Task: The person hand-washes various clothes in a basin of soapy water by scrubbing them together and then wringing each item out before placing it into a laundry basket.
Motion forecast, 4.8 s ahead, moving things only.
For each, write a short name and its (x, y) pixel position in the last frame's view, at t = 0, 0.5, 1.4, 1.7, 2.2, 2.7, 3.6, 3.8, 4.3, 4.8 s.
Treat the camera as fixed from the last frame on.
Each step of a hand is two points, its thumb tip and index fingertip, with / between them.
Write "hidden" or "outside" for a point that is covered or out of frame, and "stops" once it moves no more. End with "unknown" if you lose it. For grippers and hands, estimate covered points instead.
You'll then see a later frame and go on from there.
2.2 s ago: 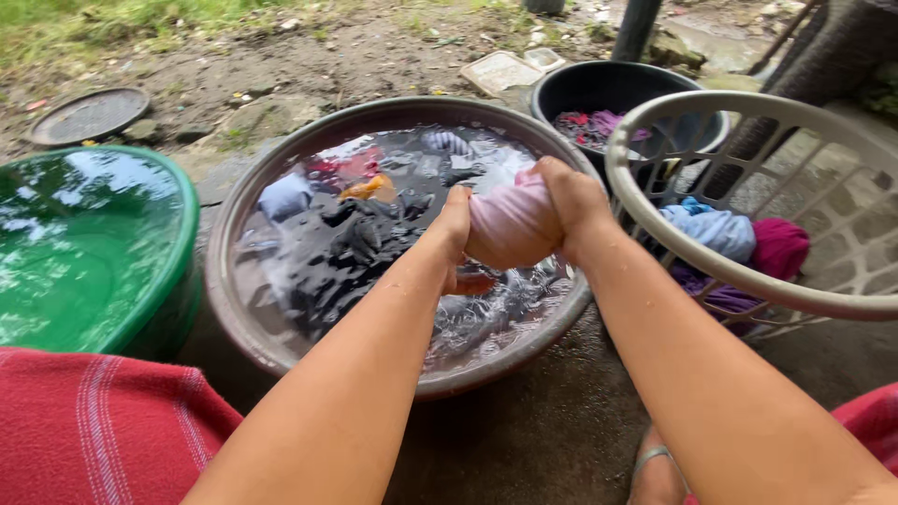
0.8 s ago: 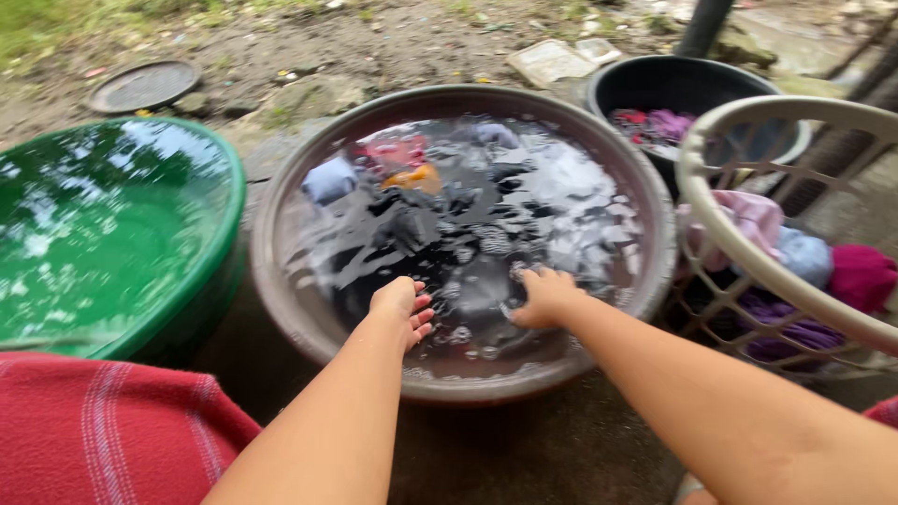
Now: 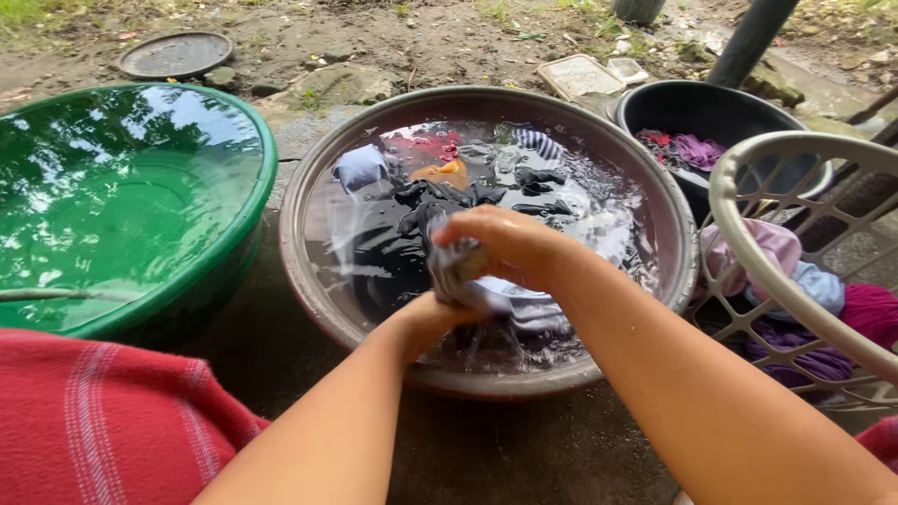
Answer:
light gray garment with red print: (474, 281) (508, 292) (506, 266) (515, 263) (519, 285) (516, 280) (478, 296) (471, 294) (469, 283) (493, 306)
left hand: (488, 320)/(492, 301) (448, 261)/(434, 273) (465, 213)/(500, 219) (513, 219)/(511, 225) (490, 231)/(487, 247) (465, 229)/(452, 240) (435, 310)/(415, 276) (427, 303)/(412, 265) (408, 283)/(398, 268) (414, 308)/(409, 308)
right hand: (450, 246)/(446, 259) (528, 336)/(536, 303) (570, 226)/(510, 241) (532, 235)/(517, 234) (538, 244)/(562, 227) (573, 221)/(564, 239) (528, 344)/(512, 300) (528, 336)/(524, 286) (518, 322)/(555, 283) (547, 333)/(565, 321)

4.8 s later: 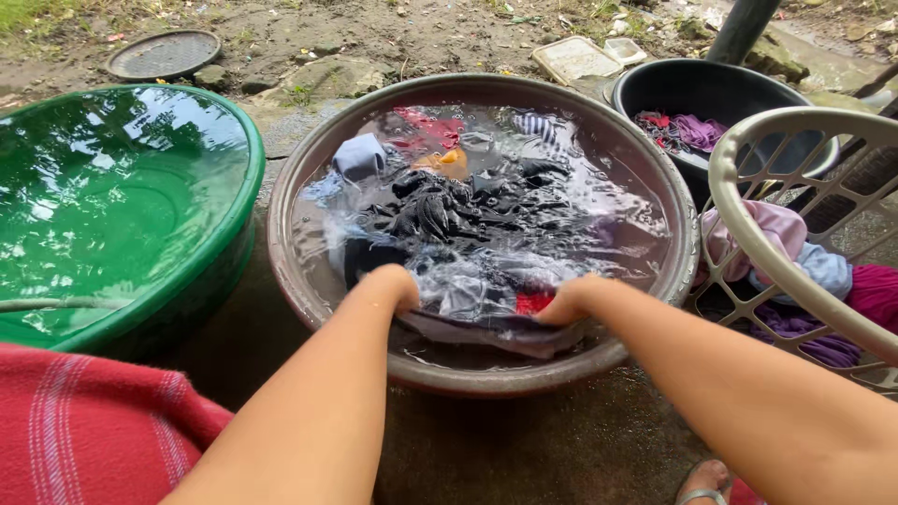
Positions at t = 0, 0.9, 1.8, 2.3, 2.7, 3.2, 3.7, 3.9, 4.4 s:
light gray garment with red print: (484, 295) (524, 283) (503, 256) (461, 297) (486, 314) (511, 179) (504, 225) (509, 232) (474, 250)
left hand: (405, 300)/(400, 300) (478, 272)/(470, 257) (482, 188)/(468, 175) (496, 229)/(487, 191) (457, 245)/(443, 199) (513, 284)/(509, 237) (453, 166)/(474, 159) (453, 144)/(482, 147) (476, 188)/(468, 192)
right hand: (539, 320)/(558, 307) (501, 315)/(506, 299) (595, 218)/(569, 217) (478, 319)/(480, 282) (532, 325)/(552, 314) (568, 107)/(535, 117) (530, 236)/(472, 282) (559, 218)/(477, 235) (465, 293)/(474, 278)

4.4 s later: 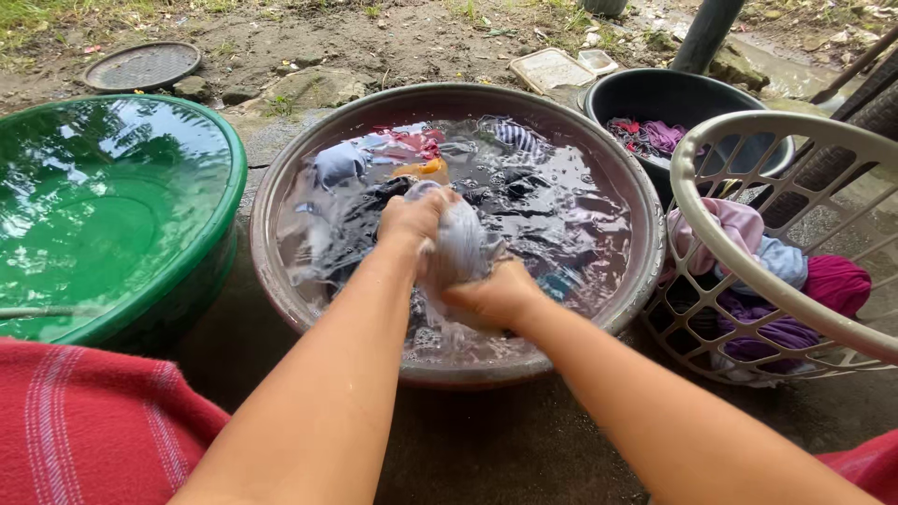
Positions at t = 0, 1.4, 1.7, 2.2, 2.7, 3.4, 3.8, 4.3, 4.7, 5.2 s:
light gray garment with red print: (456, 252) (479, 255) (498, 254) (631, 178) (732, 253) stops
black shorts: (372, 224) (372, 224) (372, 224) (372, 224) (372, 224) (372, 224) (442, 182) (407, 226) (358, 121) (368, 139)
left hand: (455, 191)/(448, 196) (482, 217)/(512, 236) (483, 228)/(523, 243) (588, 108)/(612, 153) (701, 169)/(705, 178) (398, 244)/(412, 241) (379, 250)/(392, 245) (438, 288)/(439, 239) (464, 270)/(434, 216) (395, 160)/(445, 172)
right hand: (446, 293)/(455, 280) (483, 208)/(492, 195) (507, 194)/(503, 210) (707, 168)/(631, 160) (769, 219)/(721, 192) (465, 264)/(475, 234) (466, 267)/(477, 236) (473, 267)/(480, 272) (527, 145)/(485, 140) (521, 193)/(471, 210)

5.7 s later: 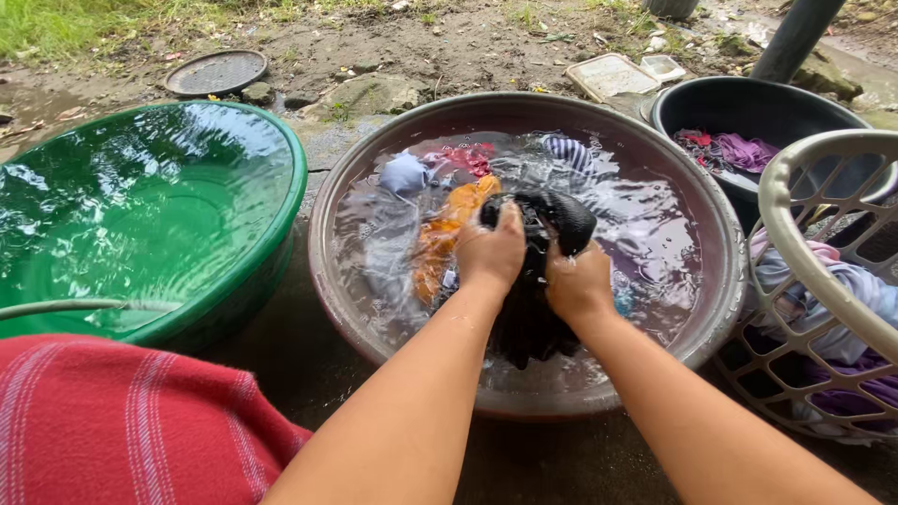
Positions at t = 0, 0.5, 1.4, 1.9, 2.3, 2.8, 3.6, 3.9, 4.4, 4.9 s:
black shorts: (536, 267) (531, 293) (522, 272) (534, 282) (537, 284) (562, 270) (517, 286) (508, 296) (532, 309) (564, 315)
left hand: (513, 204)/(487, 219) (472, 295)/(451, 286) (475, 178)/(486, 165) (506, 273)/(472, 236) (466, 199)/(443, 182) (452, 187)/(467, 185) (460, 339)/(477, 297) (459, 333)/(454, 314) (417, 299)/(398, 286) (439, 242)/(443, 242)
right hand: (550, 234)/(554, 236) (564, 268)/(594, 231) (540, 292)/(560, 259) (542, 224)/(525, 232) (618, 253)/(590, 218) (632, 226)/(632, 219) (548, 334)/(539, 283) (536, 337)/(559, 311) (607, 298)/(622, 285) (619, 303)/(611, 216)

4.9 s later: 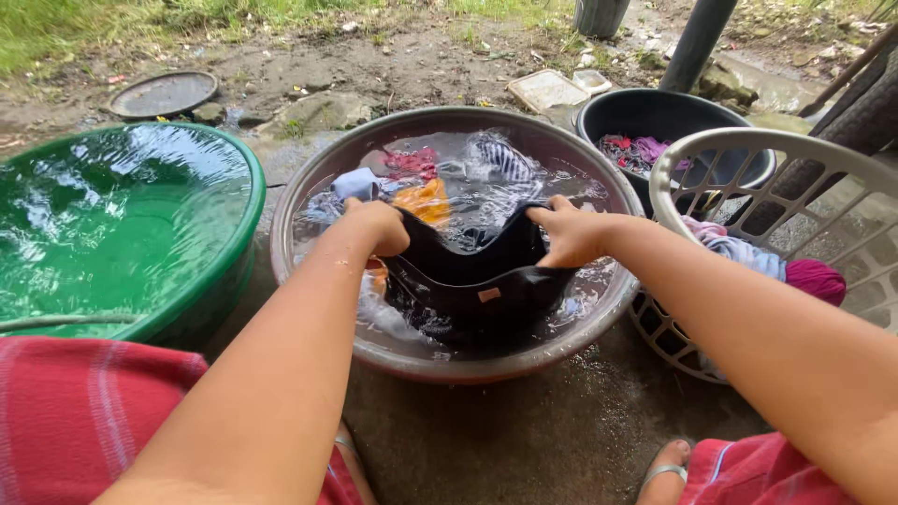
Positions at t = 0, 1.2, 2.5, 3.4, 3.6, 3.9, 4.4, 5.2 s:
black shorts: (474, 281) (456, 261) (456, 294) (469, 249) (453, 250) (440, 251) (461, 240) (469, 255)
left hand: (383, 239)/(389, 240) (440, 343)/(419, 269) (387, 323)/(374, 288) (420, 187)/(447, 182) (422, 153)/(447, 184) (438, 186)/(442, 195) (464, 183)/(450, 180) (469, 227)/(488, 237)
right hand: (538, 282)/(532, 210) (474, 196)/(450, 202) (468, 281)/(466, 253) (504, 232)/(435, 256) (484, 237)/(431, 260) (416, 290)/(424, 278) (507, 231)/(453, 261) (475, 210)/(482, 216)

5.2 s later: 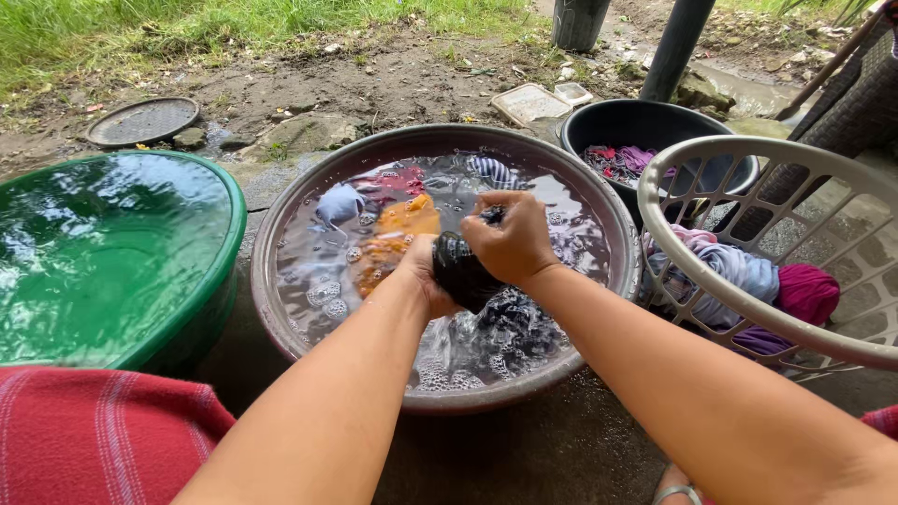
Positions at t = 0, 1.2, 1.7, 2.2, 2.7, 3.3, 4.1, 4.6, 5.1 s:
black shorts: (467, 264) (714, 256) stops
black garment: (512, 325) (512, 325) (481, 280) (456, 304) (441, 220) (451, 244) (449, 261) (444, 299) (456, 276)
left hand: (465, 235)/(485, 245) (665, 175)/(667, 185) (419, 275)/(432, 275) (421, 321)/(399, 304) (397, 211)/(421, 200) (427, 186)/(418, 199) (418, 204)/(429, 220) (442, 239)/(439, 250) (445, 279)/(400, 270)
right hand: (471, 219)/(478, 224) (777, 189)/(759, 194) (484, 294)/(493, 270) (450, 288)/(456, 297) (550, 138)/(485, 158) (454, 199)/(458, 199) (454, 282)/(463, 255) (491, 262)/(488, 260) (487, 226)/(476, 229)

